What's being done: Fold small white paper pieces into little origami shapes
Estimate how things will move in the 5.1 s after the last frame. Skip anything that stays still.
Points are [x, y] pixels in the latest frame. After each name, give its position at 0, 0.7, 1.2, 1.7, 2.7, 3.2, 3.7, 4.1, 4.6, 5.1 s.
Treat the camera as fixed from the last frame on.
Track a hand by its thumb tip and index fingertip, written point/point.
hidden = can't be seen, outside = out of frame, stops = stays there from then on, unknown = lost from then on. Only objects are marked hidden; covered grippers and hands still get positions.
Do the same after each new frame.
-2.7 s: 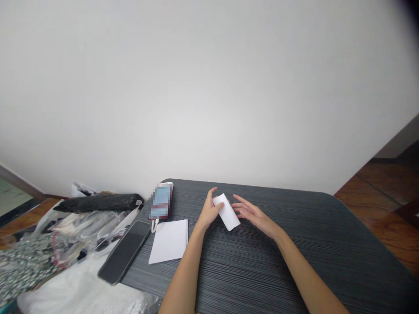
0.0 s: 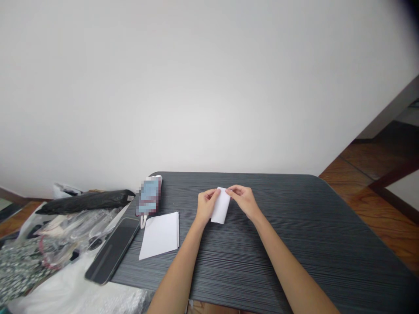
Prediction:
small folded white paper: [221, 206] [223, 205] [221, 204] [221, 201] [218, 197] [224, 195] [229, 203] [227, 196] stops
left hand: [220, 191]/[223, 191] [221, 191]/[223, 194] [218, 190]/[221, 194] [214, 188]/[217, 192] [209, 187]/[213, 192] [221, 193]/[224, 196] [221, 199]/[226, 197] [224, 196]/[224, 189] stops
right hand: [225, 190]/[226, 192] [225, 194]/[228, 198] [224, 196]/[227, 199] [222, 199]/[227, 203] [225, 211]/[225, 208] [227, 195]/[228, 200] [234, 196]/[232, 196] [231, 194]/[228, 183] [228, 195]/[226, 195] [230, 193]/[229, 192]

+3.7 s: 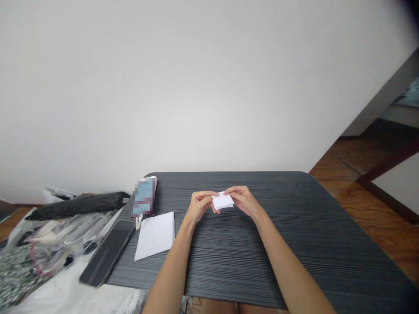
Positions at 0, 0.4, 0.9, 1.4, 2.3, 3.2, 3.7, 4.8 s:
right hand: [227, 194]/[225, 195] [224, 192]/[221, 181] [221, 194]/[219, 194] [223, 192]/[222, 190] stops

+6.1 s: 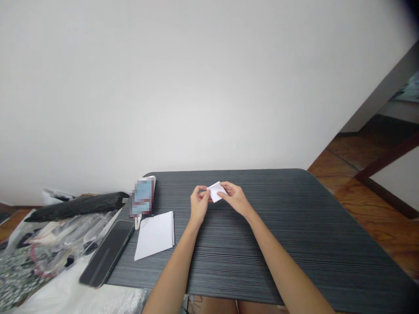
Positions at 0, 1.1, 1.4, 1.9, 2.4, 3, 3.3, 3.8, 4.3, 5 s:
left hand: [212, 190]/[207, 190] [214, 191]/[216, 194] [215, 192]/[217, 196] [215, 194]/[218, 198] [217, 194]/[219, 199] [215, 194]/[215, 197] [215, 194]/[215, 197] [215, 194]/[216, 196] [218, 195]/[219, 197] [218, 193]/[220, 197]
right hand: [217, 193]/[216, 187] [221, 194]/[215, 193] [223, 196]/[215, 195] [227, 198]/[217, 197] [229, 200]/[217, 201] [223, 193]/[217, 193] [221, 194]/[219, 192] [221, 196]/[220, 192] [221, 193]/[222, 189] [223, 189]/[223, 184]

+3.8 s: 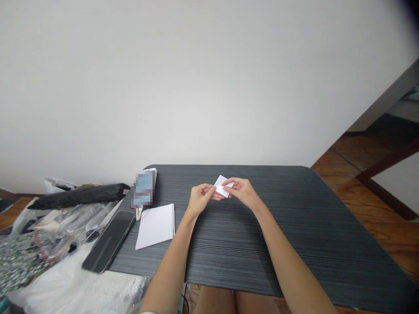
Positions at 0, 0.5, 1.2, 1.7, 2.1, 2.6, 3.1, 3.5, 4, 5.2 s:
left hand: [218, 187]/[219, 190] [220, 189]/[221, 190] [220, 187]/[222, 191] [220, 187]/[221, 191] [216, 186]/[217, 178] [215, 187]/[218, 187] [214, 184]/[216, 185] [216, 188]/[221, 188] [215, 187]/[217, 188] [210, 180]/[218, 181]
right hand: [223, 189]/[222, 186] [223, 187]/[224, 183] [226, 183]/[225, 178] [225, 183]/[224, 183] [228, 180]/[226, 179] [222, 186]/[220, 187] [222, 187]/[220, 187] [224, 188]/[220, 185] [223, 189]/[219, 184] [223, 187]/[223, 189]

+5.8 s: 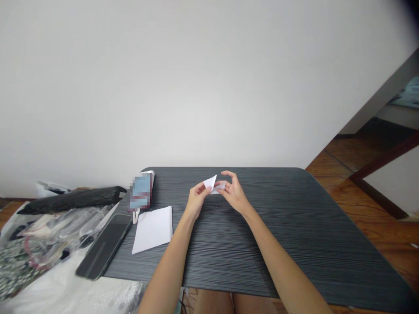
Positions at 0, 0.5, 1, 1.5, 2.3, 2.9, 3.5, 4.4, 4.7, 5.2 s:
small folded white paper: [215, 186] [212, 184] [220, 184] [215, 182] [218, 186] [232, 187] [222, 191] stops
left hand: [213, 187]/[214, 182] [203, 182]/[205, 186] [212, 191]/[216, 189] [217, 191]/[218, 190] [219, 192]/[218, 185] [216, 192]/[218, 192] [222, 189]/[222, 190] [223, 193]/[216, 187] [224, 195]/[216, 186] [221, 198]/[216, 185]
right hand: [218, 189]/[222, 175] [221, 184]/[225, 188] [221, 180]/[221, 185] [218, 187]/[217, 187] [220, 188]/[219, 193] [231, 187]/[234, 176] [220, 194]/[217, 187] [221, 200]/[216, 186] [223, 200]/[216, 185] [224, 194]/[218, 183]

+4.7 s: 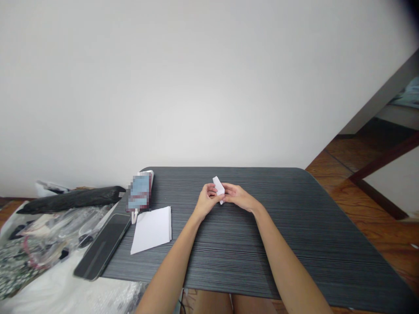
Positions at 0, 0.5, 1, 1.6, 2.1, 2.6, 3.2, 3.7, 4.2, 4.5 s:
small folded white paper: [219, 188] [221, 189] [218, 187] [221, 191] [219, 193] [221, 202] [221, 198] [218, 190] [221, 197] [220, 194]
left hand: [224, 196]/[215, 186] [220, 198]/[216, 185] [208, 188]/[208, 186] [205, 187]/[207, 188] [214, 189]/[213, 185] [217, 192]/[218, 191] [207, 182]/[214, 194] [217, 189]/[217, 194] [214, 191]/[216, 189] [213, 190]/[215, 190]
right hand: [222, 201]/[216, 185] [223, 194]/[217, 183] [227, 185]/[225, 181] [232, 187]/[231, 189] [233, 190]/[230, 195] [221, 194]/[220, 197] [219, 190]/[221, 194] [220, 185]/[222, 187] [224, 190]/[219, 190] [226, 189]/[220, 189]

